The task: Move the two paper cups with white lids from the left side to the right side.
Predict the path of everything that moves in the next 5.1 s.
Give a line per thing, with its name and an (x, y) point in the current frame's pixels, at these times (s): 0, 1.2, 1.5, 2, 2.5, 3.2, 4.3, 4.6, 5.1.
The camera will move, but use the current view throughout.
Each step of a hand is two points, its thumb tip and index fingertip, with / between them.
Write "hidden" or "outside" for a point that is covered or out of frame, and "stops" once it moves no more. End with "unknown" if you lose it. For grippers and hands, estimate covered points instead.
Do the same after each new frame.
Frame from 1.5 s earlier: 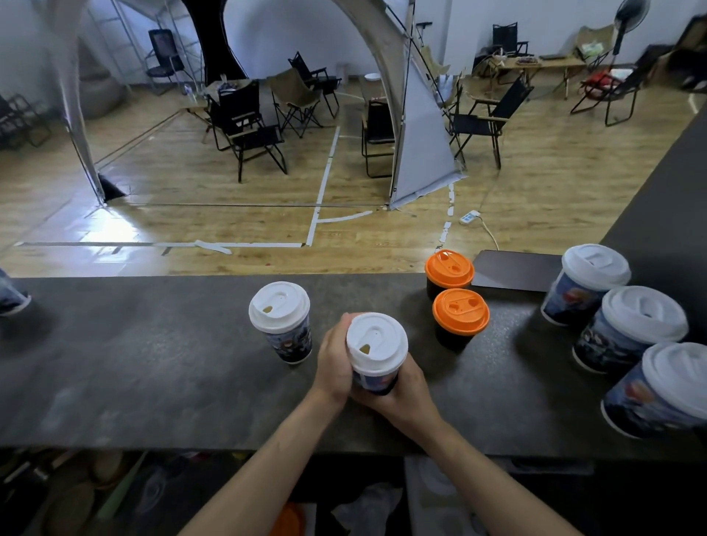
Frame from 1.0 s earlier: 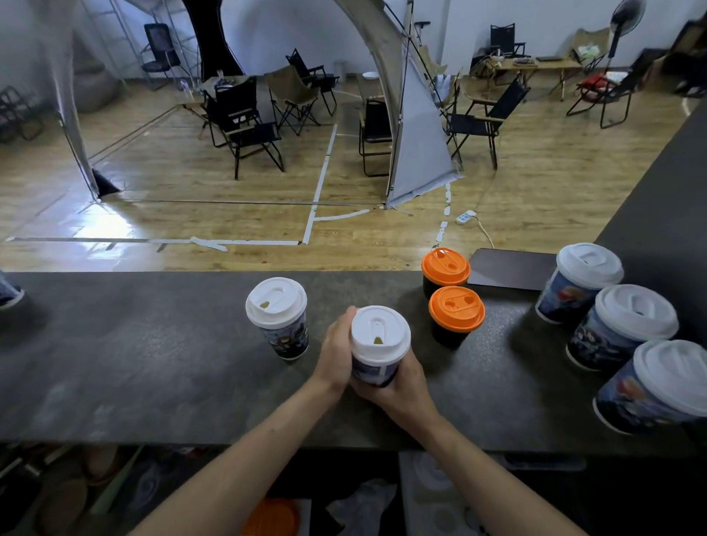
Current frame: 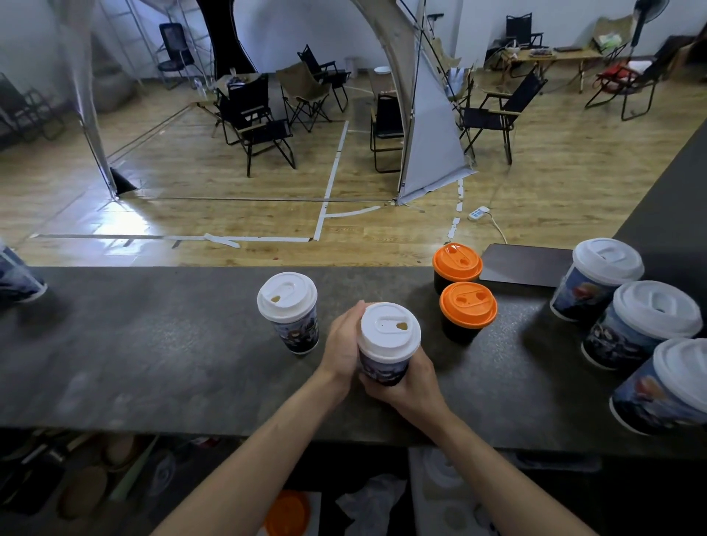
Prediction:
blue printed paper cup with white lid: (388, 344) (388, 346) (386, 346) (385, 345) (393, 293) (397, 194) (406, 175) (406, 183) (416, 176)
left hand: (360, 306)/(387, 316) (364, 303)/(391, 319) (368, 302)/(392, 319) (362, 303)/(386, 315) (407, 255)/(390, 229) (391, 149)/(384, 117) (397, 130)/(390, 109) (410, 139)/(389, 111) (407, 121)/(388, 119)
right hand: (360, 378)/(386, 327) (363, 381)/(385, 330) (364, 380)/(389, 327) (365, 380)/(388, 327) (389, 308)/(363, 309) (446, 189)/(370, 232) (444, 179)/(353, 231) (426, 180)/(365, 240) (459, 179)/(367, 221)

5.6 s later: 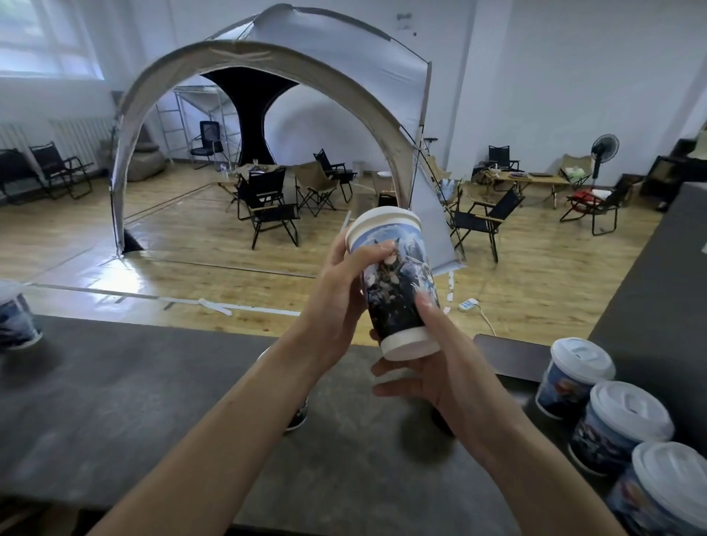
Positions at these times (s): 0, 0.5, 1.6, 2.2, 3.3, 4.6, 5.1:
blue printed paper cup with white lid: (395, 283) (378, 301) (412, 288) (409, 309) (402, 359) (534, 417) (519, 367)
left hand: (391, 256)/(383, 241) (385, 262)/(373, 250) (384, 251)/(407, 275) (392, 264)/(416, 286) (366, 328)/(391, 343) (411, 395)/(426, 396) (399, 408)/(413, 404)
right hand: (408, 292)/(383, 307) (396, 308)/(359, 325) (449, 264)/(380, 306) (444, 296)/(369, 334) (389, 376)/(441, 355) (489, 449)/(529, 414) (486, 395)/(527, 377)

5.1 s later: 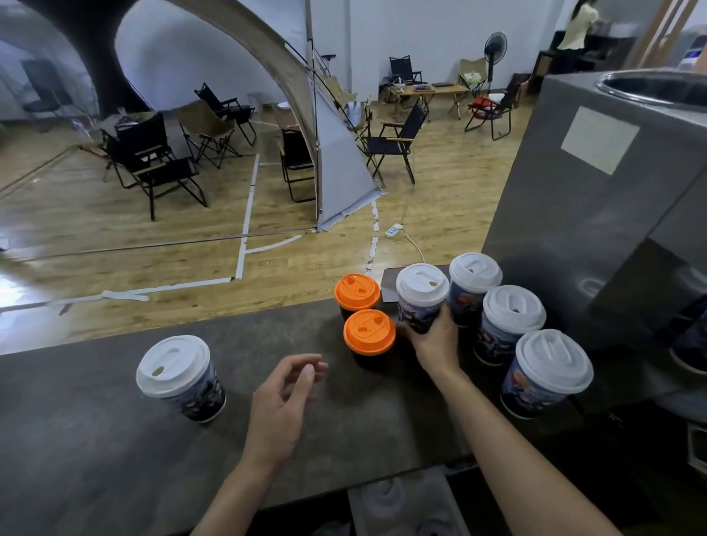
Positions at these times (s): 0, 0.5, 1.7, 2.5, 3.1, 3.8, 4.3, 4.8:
blue printed paper cup with white lid: (183, 379) (183, 379) (278, 391) (277, 395) (282, 393) (283, 391) (277, 395) (276, 394)
left hand: (308, 372)/(321, 364) (238, 361)/(230, 346) (239, 364)/(269, 361) (242, 368)/(274, 367) (250, 356)/(283, 365) (248, 361)/(280, 364) (243, 358)/(268, 368) (237, 369)/(267, 370)
right hand: (399, 327)/(433, 300) (408, 375)/(430, 345) (259, 438)/(290, 379) (250, 437)/(281, 376) (256, 429)/(284, 372) (258, 432)/(284, 376) (262, 439)/(281, 383) (259, 441)/(284, 380)

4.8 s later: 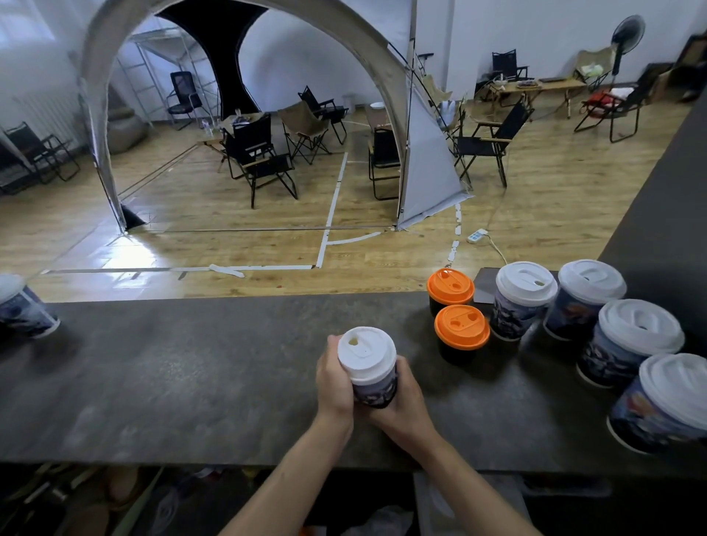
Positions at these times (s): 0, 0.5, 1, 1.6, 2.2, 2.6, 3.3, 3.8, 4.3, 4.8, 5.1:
blue printed paper cup with white lid: (369, 367) (374, 370) (370, 375) (369, 369) (369, 373) (368, 371) (359, 318) (372, 193) (394, 170) (371, 139) (362, 137)
left hand: (340, 336)/(366, 342) (346, 334)/(374, 343) (345, 335)/(371, 340) (344, 329)/(371, 342) (346, 332)/(372, 344) (342, 336)/(365, 347) (321, 258)/(355, 278) (374, 164)/(369, 138) (406, 124)/(379, 100) (354, 91)/(373, 108) (346, 96)/(378, 110)
right hand: (351, 406)/(376, 356) (352, 403)/(376, 352) (350, 408)/(369, 357) (350, 406)/(371, 357) (344, 409)/(367, 359) (344, 404)/(368, 354) (354, 339)/(367, 331) (391, 184)/(361, 212) (444, 161)/(358, 217) (432, 132)/(315, 231) (427, 132)/(333, 259)

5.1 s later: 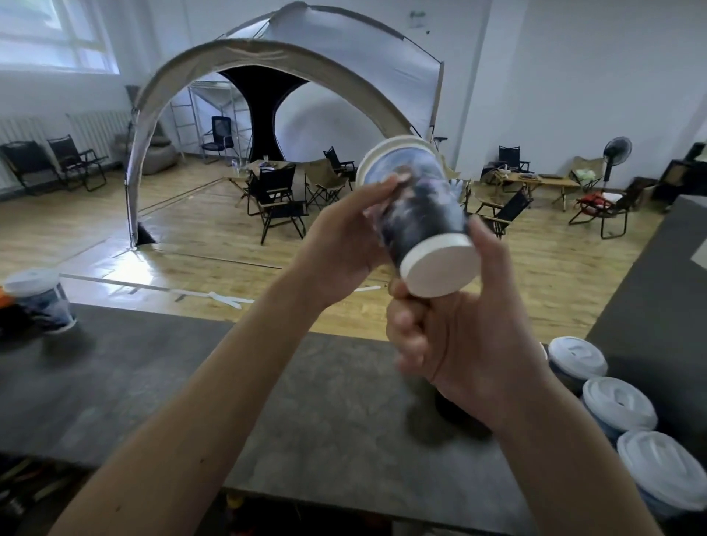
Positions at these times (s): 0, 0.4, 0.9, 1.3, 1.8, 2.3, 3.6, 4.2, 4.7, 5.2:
blue printed paper cup with white lid: (418, 216) (425, 214) (429, 228) (441, 226) (435, 236) (439, 236) (387, 312) (427, 380) (526, 415) (536, 408)
left hand: (410, 188)/(422, 195) (406, 188)/(409, 181) (423, 190)/(425, 194) (420, 188)/(435, 192) (423, 190)/(435, 198) (417, 182)/(443, 212) (354, 316)/(397, 315) (402, 311)/(410, 323) (489, 390)/(497, 387) (517, 402)/(531, 387)
right hand: (466, 222)/(393, 295) (475, 233)/(403, 276) (458, 217)/(385, 250) (469, 225)/(383, 240) (464, 227)/(399, 263) (472, 216)/(393, 247) (365, 303)/(403, 277) (418, 421)/(446, 372) (501, 439)/(539, 415) (505, 430)/(541, 406)

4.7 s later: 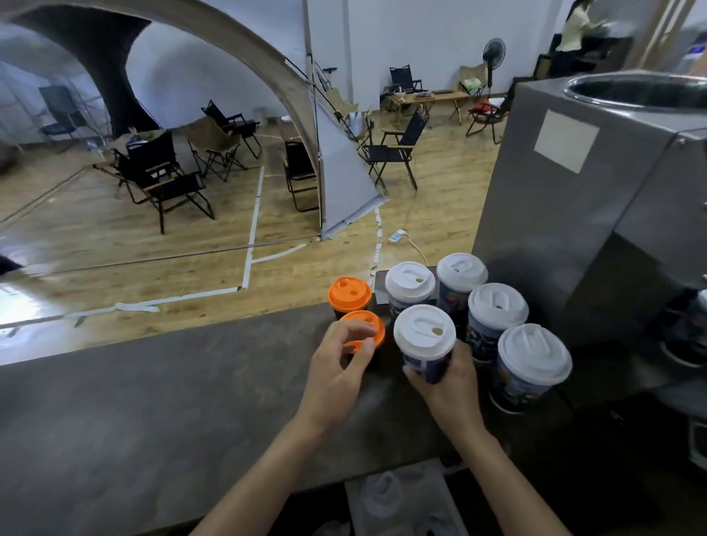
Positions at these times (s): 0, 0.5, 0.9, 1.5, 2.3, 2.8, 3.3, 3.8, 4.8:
blue printed paper cup with white lid: hidden hidden hidden outside outside outside outside (162, 394) (142, 407)
blue printed paper cup with white lid: outside outside outside outside outside outside (9, 389) (240, 387) (278, 389)
left hand: (371, 341)/(378, 335) (403, 341)/(414, 321) (423, 349)/(433, 323) (240, 425)/(241, 399) outside outside outside (171, 405)/(149, 369) (235, 385)/(251, 374)
right hand: (405, 374)/(435, 339) (409, 364)/(437, 329) (414, 369)/(443, 332) (278, 431)/(296, 389) outside outside outside (202, 418)/(230, 354) (258, 441)/(271, 382)

